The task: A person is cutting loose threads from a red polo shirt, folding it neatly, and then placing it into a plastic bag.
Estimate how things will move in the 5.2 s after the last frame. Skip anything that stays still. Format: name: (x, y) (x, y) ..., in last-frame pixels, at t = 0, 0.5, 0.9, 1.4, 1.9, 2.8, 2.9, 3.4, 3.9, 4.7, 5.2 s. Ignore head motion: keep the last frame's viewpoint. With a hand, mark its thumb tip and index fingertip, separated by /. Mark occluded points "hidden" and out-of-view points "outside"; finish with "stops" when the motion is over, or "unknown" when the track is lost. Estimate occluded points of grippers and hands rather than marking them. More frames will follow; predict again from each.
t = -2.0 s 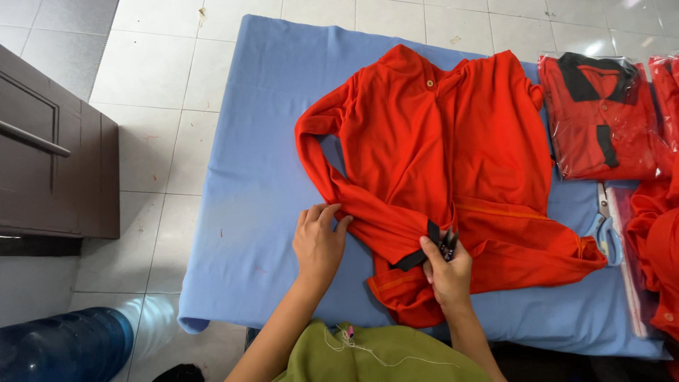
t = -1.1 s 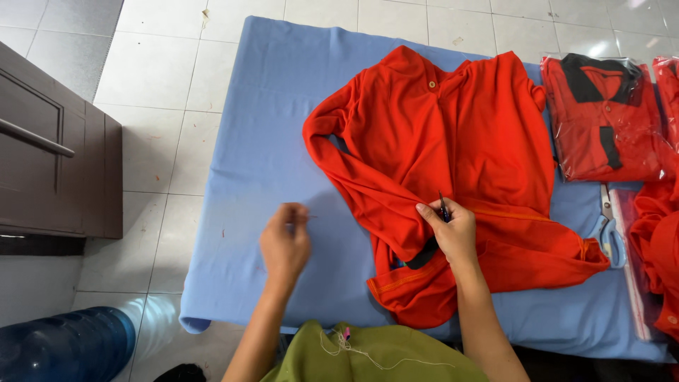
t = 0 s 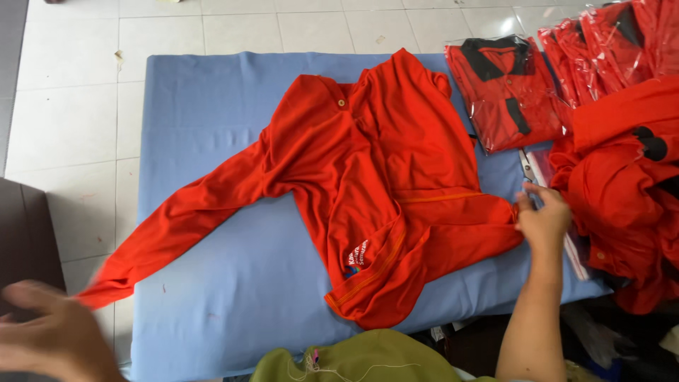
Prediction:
red polo shirt with black collar: (377, 180) (373, 176) (349, 187) (342, 188) (341, 182) (339, 187) (339, 186) (333, 251) (334, 245) (335, 307) (335, 276)
small dark thread snips: (534, 198) (566, 214) (525, 228) (422, 238) (467, 218) (476, 208) (478, 209) (473, 219) (468, 230) (493, 205) (511, 186)
right hand: (518, 199)/(522, 191) (533, 214)/(548, 200) (495, 239)/(500, 217) (406, 252)/(411, 230) (454, 218)/(461, 214) (461, 219)/(471, 227) (463, 219)/(475, 228) (598, 331)/(583, 337) (443, 237)/(456, 235) (448, 163)/(454, 163) (491, 195)/(484, 183)

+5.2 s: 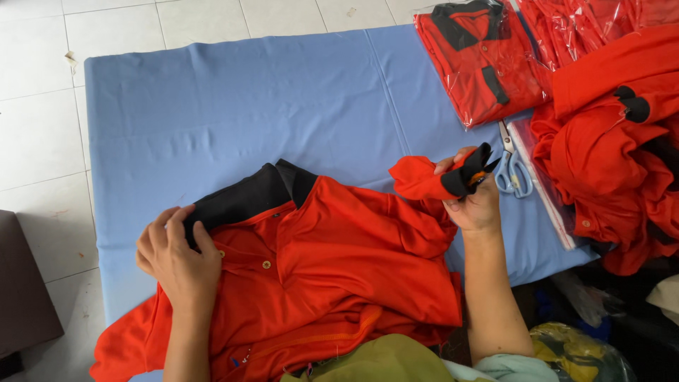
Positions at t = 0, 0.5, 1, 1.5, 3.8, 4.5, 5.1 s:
red polo shirt with black collar: (313, 281) (311, 286) (301, 291) (278, 304) (298, 288) (296, 292) (296, 293)
small dark thread snips: (488, 169) (485, 217) (544, 202) (293, 208) hidden (300, 231) (314, 232)
left hand: (199, 233)/(191, 218) (215, 253)/(215, 243) (205, 271)/(193, 264) (194, 249)/(193, 257) (282, 264)/(267, 226) (278, 253)/(272, 242) (277, 254)/(277, 254)
right hand: (468, 179)/(461, 167) (456, 196)/(453, 215) (530, 209)/(544, 191) (277, 219)/(299, 220) (447, 342)/(467, 352) (299, 250)/(315, 254) (299, 248)/(306, 248)

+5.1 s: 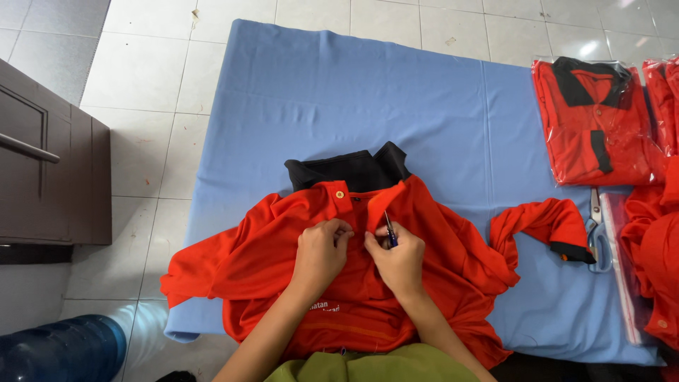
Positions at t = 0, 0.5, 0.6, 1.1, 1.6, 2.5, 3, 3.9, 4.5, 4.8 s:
small dark thread snips: (389, 231) (377, 241) (378, 237) (387, 231) (372, 249) (398, 210) (381, 195) (379, 200) (384, 203) (382, 208)
left hand: (349, 239)/(349, 239) (352, 240)/(355, 239) (350, 239)/(352, 237) (350, 235)/(353, 232) (351, 233)/(351, 233) (354, 240)/(349, 235) (349, 201)/(345, 199) (354, 204)/(355, 203) stops
right hand: (371, 241)/(377, 243) (362, 240)/(365, 240) (360, 241)/(362, 240) (363, 238)/(361, 236) (356, 244)/(356, 243) (365, 211)/(379, 213) (369, 207)/(372, 205) (363, 211)/(365, 206) stops

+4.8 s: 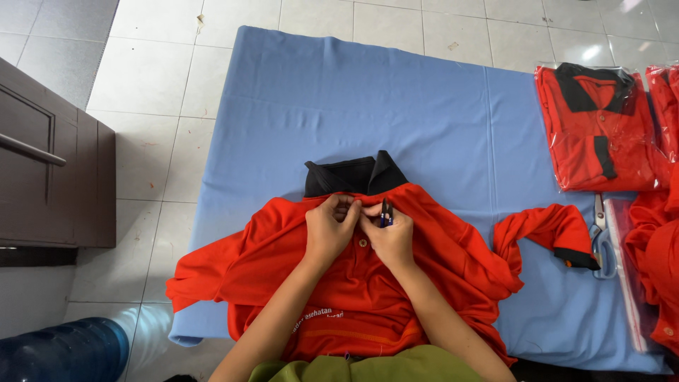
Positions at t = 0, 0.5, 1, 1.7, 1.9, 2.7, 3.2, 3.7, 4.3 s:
red polo shirt with black collar: (359, 280) (358, 281) (359, 282) (355, 277) (360, 281) (370, 316) (370, 320) (379, 329) (387, 326)
small dark thread snips: (385, 214) (379, 217) (382, 212) (383, 171) (430, 183) (451, 299) (459, 298) (481, 271) (506, 304)
left hand: (359, 209)/(356, 207) (347, 206)/(351, 208) (345, 215)/(352, 216) (316, 176)/(316, 197) (330, 227)/(322, 227) (339, 291)/(327, 304) (327, 292)/(317, 313) (340, 310)/(324, 291) (290, 306)/(323, 264)
right hand: (362, 218)/(364, 214) (353, 220)/(357, 217) (358, 220)/(363, 220) (374, 181)/(379, 187) (399, 190)/(404, 189) (425, 312)/(429, 304) (422, 308)/(449, 317) (466, 278)/(461, 282) (483, 300)/(479, 286)

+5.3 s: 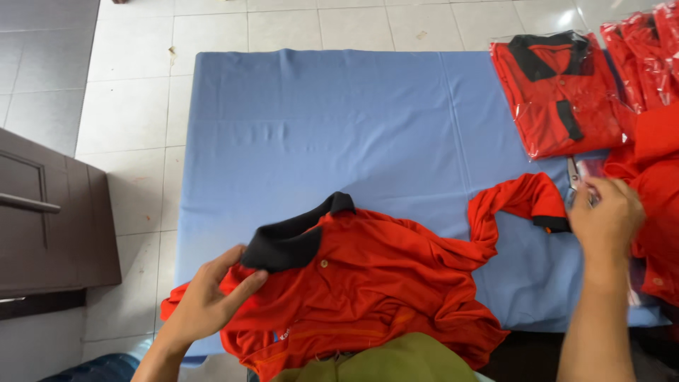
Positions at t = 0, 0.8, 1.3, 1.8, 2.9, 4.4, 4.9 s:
red polo shirt with black collar: (355, 286) (341, 291) (324, 268) (328, 292) (335, 371) (359, 276) (348, 270)
small dark thread snips: (592, 197) (600, 224) stops
left hand: (266, 277)/(256, 287) (225, 264)/(240, 267) (173, 201)/(183, 225) (107, 84)/(99, 152) (31, 349)/(81, 303) (367, 224)/(375, 228) (294, 197)/(292, 179)
right hand: (586, 193)/(586, 187) (382, 255)/(381, 254) (446, 162)/(442, 155) (513, 217)/(507, 205) (594, 269)/(597, 273) (422, 201)/(421, 207) (443, 176)/(440, 185)

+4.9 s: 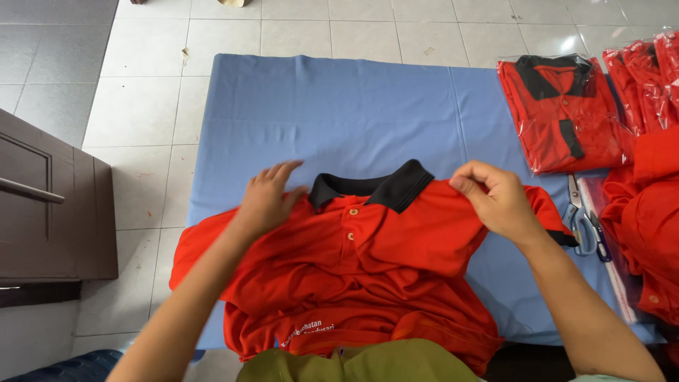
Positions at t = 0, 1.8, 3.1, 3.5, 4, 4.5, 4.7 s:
red polo shirt with black collar: (355, 271) (529, 92) (347, 201) (348, 200) (351, 204) (344, 188) (355, 157)
right hand: (452, 185)/(449, 193) (586, 249)/(569, 214) (534, 290)/(547, 286) (488, 182)/(502, 187) (522, 183)/(534, 179) (469, 101)/(481, 96) (528, 65)/(533, 67)

